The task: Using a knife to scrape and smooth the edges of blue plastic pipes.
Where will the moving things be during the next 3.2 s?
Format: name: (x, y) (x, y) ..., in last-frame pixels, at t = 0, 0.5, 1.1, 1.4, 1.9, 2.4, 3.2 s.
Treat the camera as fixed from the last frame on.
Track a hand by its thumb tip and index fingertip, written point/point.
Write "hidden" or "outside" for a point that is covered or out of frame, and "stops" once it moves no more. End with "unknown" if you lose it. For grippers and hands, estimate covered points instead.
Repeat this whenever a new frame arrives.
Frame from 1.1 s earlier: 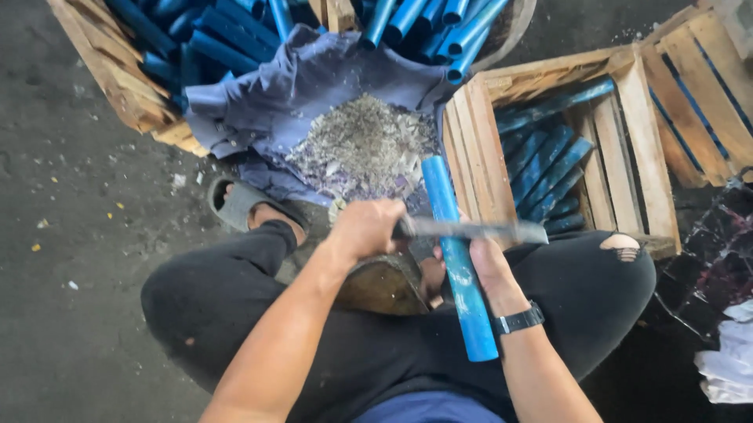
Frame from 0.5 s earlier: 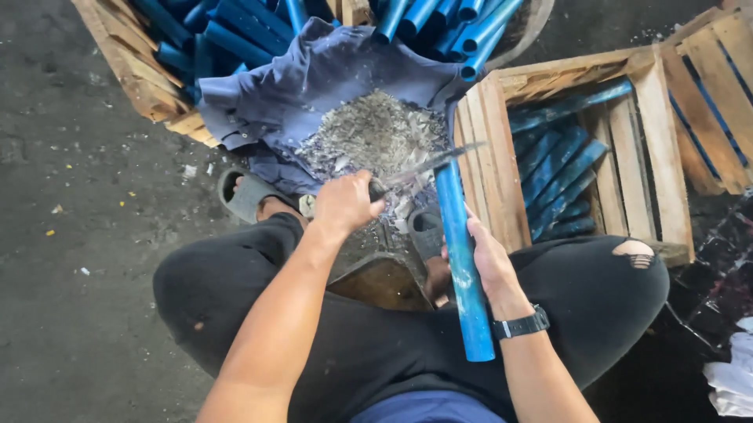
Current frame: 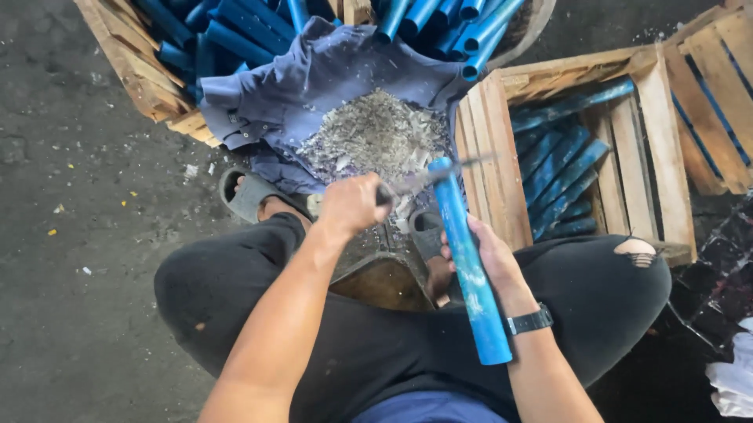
long knife with black handle: (429, 177) (443, 188) (478, 235) (435, 183) (473, 222) (460, 203) (431, 174)
left hand: (390, 214)/(377, 197) (394, 221)/(385, 204) (413, 244)/(405, 221) (390, 218)/(383, 203) (404, 236)/(397, 216) (397, 232)/(390, 213) (397, 215)/(381, 200)

